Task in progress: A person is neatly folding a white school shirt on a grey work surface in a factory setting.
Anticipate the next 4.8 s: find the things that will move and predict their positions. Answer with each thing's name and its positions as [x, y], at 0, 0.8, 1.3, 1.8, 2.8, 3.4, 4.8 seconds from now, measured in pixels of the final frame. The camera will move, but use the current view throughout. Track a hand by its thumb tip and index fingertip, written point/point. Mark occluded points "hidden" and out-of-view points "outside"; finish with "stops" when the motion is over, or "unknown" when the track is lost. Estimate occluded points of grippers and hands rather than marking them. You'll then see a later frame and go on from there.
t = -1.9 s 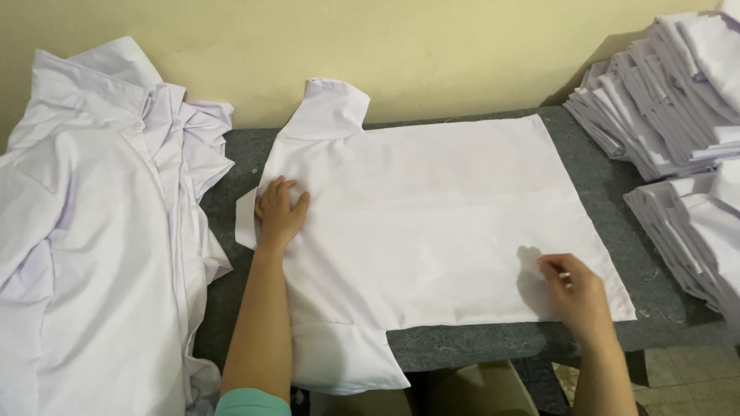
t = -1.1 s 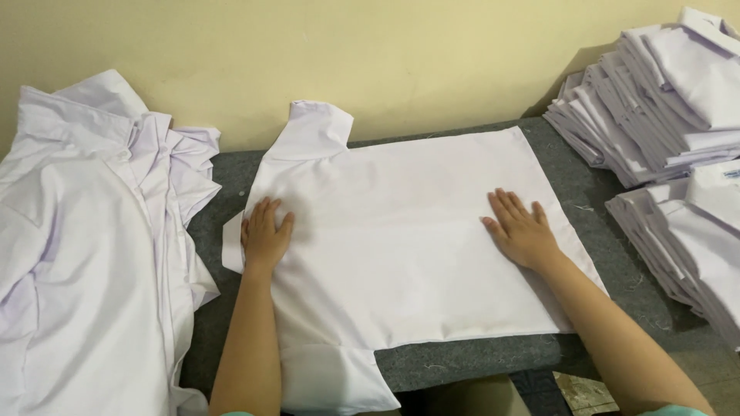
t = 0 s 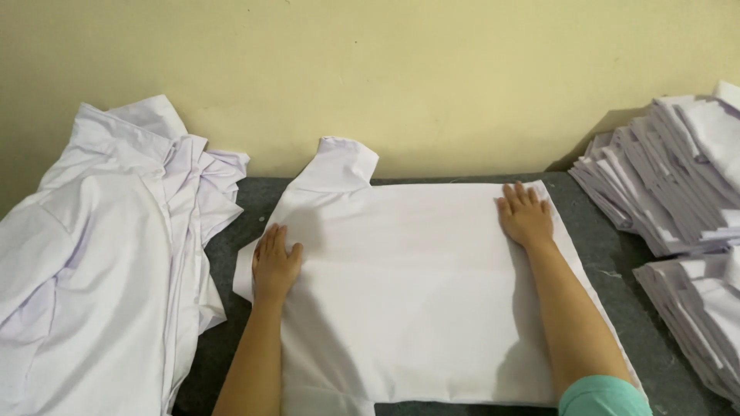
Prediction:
left hand: [297, 246]/[285, 230] [298, 245]/[284, 228] [372, 224]/[356, 208] [338, 196]/[315, 188] [324, 205]/[299, 190] [338, 200]/[318, 176] [389, 223]/[368, 201]
right hand: [500, 197]/[506, 187] [430, 217]/[437, 201] [455, 205]/[465, 192] [502, 194]/[516, 183] [514, 192]/[527, 180] stops

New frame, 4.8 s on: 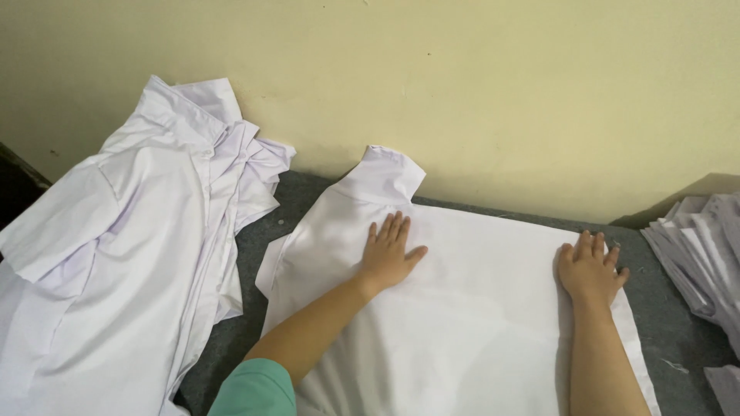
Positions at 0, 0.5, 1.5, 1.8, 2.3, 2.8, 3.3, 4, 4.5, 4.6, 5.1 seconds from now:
white short-sleeved school shirt: [445, 314] [445, 314] [445, 314] [445, 314] [445, 314] [445, 314] [442, 323] [438, 325] [441, 327] [441, 327] [436, 334]
left hand: [424, 248]/[406, 219] [354, 240]/[336, 220] [296, 344]/[261, 306] [278, 349]/[258, 313] [255, 345]/[262, 331] [310, 380]/[306, 376] [259, 392]/[258, 401] [246, 395]/[252, 395] [214, 345]/[212, 321] [223, 348]/[229, 345] [253, 368]/[237, 394]
right hand: [571, 245]/[589, 233] [576, 251]/[591, 239] outside/[620, 397] outside/[619, 403] outside/[621, 406] outside/[616, 406] outside/[614, 408] outside/[615, 406] outside/[611, 411] outside/[611, 409] outside/[619, 411]

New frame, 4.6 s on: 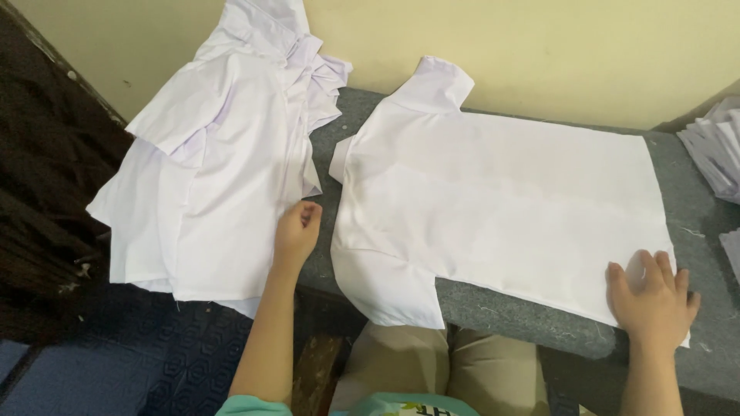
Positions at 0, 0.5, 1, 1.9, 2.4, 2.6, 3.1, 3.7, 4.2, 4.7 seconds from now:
left hand: [318, 208]/[320, 211] [341, 226]/[330, 244] [339, 225]/[347, 226] [346, 243]/[351, 225] [351, 261]/[355, 254] [350, 272]/[353, 263] [430, 230]/[420, 203] [393, 206]/[374, 181] [410, 205]/[396, 181] [407, 204]/[392, 179]
right hand: [615, 267]/[636, 255] [619, 267]/[644, 254] [624, 265]/[653, 254] [666, 297]/[680, 282] [688, 328]/[695, 344] [685, 334]/[699, 355] [539, 254]/[552, 228] [637, 266]/[670, 257] stops

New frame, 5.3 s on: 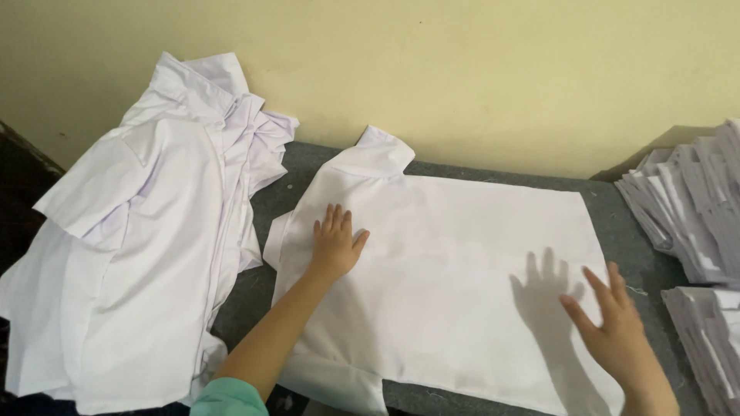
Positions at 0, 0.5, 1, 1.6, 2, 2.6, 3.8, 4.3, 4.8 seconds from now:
white short-sleeved school shirt: [430, 283] [430, 283] [430, 283] [430, 283] [430, 283] [430, 283] [434, 282] [433, 243] [432, 247]
left hand: [365, 231]/[347, 212] [388, 197]/[367, 182] [359, 184]/[335, 173] [383, 284]/[366, 248] [341, 286]/[333, 254] [278, 338]/[256, 315] [274, 389]/[289, 385] [307, 219]/[319, 216] [294, 278]/[287, 285]
right hand: [566, 304]/[582, 272] [469, 208]/[482, 195] [549, 200]/[572, 195] [447, 290]/[453, 262] [547, 303]/[556, 283] [624, 383]/[642, 373] outside/[641, 394] [618, 297]/[616, 304] [619, 331]/[621, 341]

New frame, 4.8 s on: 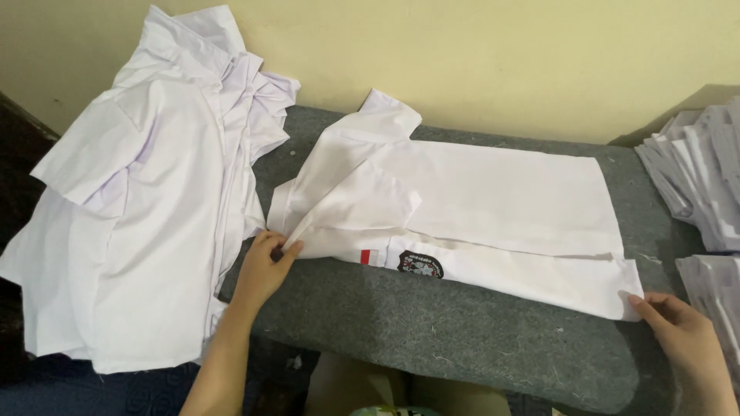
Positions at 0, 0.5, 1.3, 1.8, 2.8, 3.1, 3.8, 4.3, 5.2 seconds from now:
white short-sleeved school shirt: [442, 214] [444, 214] [442, 225] [440, 225] [440, 227] [440, 226] [442, 231] [441, 228] [435, 225]
left hand: [301, 244]/[294, 252] [288, 231]/[290, 232] [286, 254]/[285, 253] [289, 260]/[285, 259] [288, 255]/[285, 263] [289, 254]/[284, 262] [414, 308]/[414, 271] [415, 315]/[415, 270] [345, 267]/[333, 237]
right hand: [633, 298]/[633, 308] [644, 291]/[647, 295] [648, 308]/[651, 312] [641, 307]/[643, 314] [627, 299]/[640, 305] [625, 298]/[640, 305] [403, 206]/[411, 193] [399, 196]/[404, 193] [540, 307]/[552, 278]

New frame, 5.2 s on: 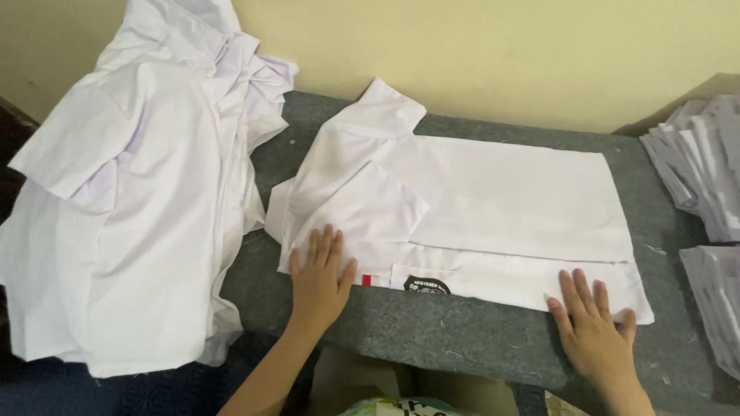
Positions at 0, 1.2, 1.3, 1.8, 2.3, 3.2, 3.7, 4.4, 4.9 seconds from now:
left hand: [354, 263]/[340, 232] [309, 214]/[307, 218] [309, 213]/[307, 216] [297, 225]/[284, 218] [288, 267]/[283, 268] [290, 261]/[284, 257] [292, 258]/[277, 276] [285, 254]/[283, 247] [292, 250]/[287, 261]
right hand: [551, 301]/[562, 272] [632, 285]/[639, 293] [632, 285]/[639, 292] [643, 302]/[649, 306] [656, 323]/[651, 326] [651, 322]/[644, 325] [650, 317]/[638, 328] [649, 315]/[641, 338] [648, 319]/[649, 336]

